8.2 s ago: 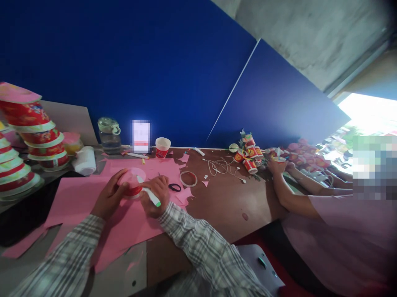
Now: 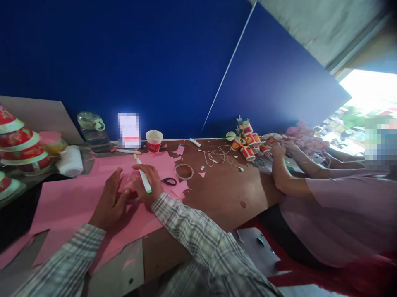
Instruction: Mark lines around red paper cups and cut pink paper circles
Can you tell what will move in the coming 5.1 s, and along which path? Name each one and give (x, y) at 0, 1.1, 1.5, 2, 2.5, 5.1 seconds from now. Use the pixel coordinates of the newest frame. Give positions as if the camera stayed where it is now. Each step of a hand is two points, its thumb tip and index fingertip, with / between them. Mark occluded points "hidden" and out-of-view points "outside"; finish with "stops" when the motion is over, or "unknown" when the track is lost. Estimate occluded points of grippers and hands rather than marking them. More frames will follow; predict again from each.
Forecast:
left hand: (127, 191)/(120, 169) (122, 190)/(125, 171) (123, 189)/(121, 170) (124, 190)/(121, 170) (124, 187)/(120, 169) (119, 190)/(114, 169)
right hand: (136, 179)/(134, 167) (137, 178)/(134, 169) (135, 183)/(133, 170) (132, 185)/(130, 170) (133, 187)/(134, 169) (129, 190)/(132, 171)

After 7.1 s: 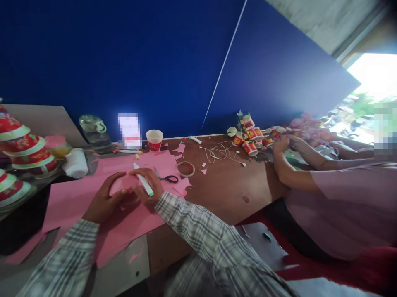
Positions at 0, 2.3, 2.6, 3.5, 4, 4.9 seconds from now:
left hand: (126, 189)/(125, 173) (126, 191)/(121, 172) (127, 190)/(122, 173) (128, 190)/(122, 173) (125, 190)/(114, 171) unknown
right hand: (136, 185)/(132, 173) (131, 186)/(129, 174) (133, 186)/(130, 174) (142, 178)/(139, 167) (135, 182)/(131, 174) (136, 182)/(133, 172)

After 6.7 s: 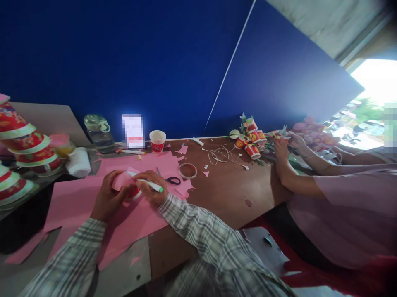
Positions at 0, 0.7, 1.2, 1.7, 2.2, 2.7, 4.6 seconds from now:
white marker with green end: (148, 183) (151, 179) (150, 179) (149, 175) (149, 172) (150, 171) (147, 181)
right hand: (139, 180)/(134, 177) (145, 177)/(141, 174) (144, 177)/(139, 175) (142, 178)/(142, 167) (150, 180)/(145, 170) (150, 182)/(145, 171) (140, 150)/(135, 139)

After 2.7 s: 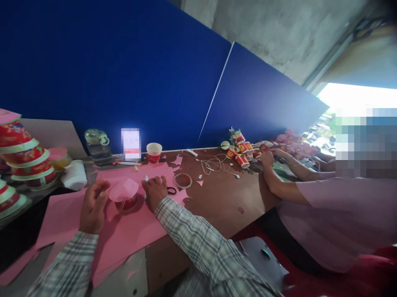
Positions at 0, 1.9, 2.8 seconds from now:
white marker with green end: (147, 182) (145, 193) (145, 193)
right hand: (147, 193)/(143, 182) (137, 162)/(133, 152) (136, 162)/(133, 151)

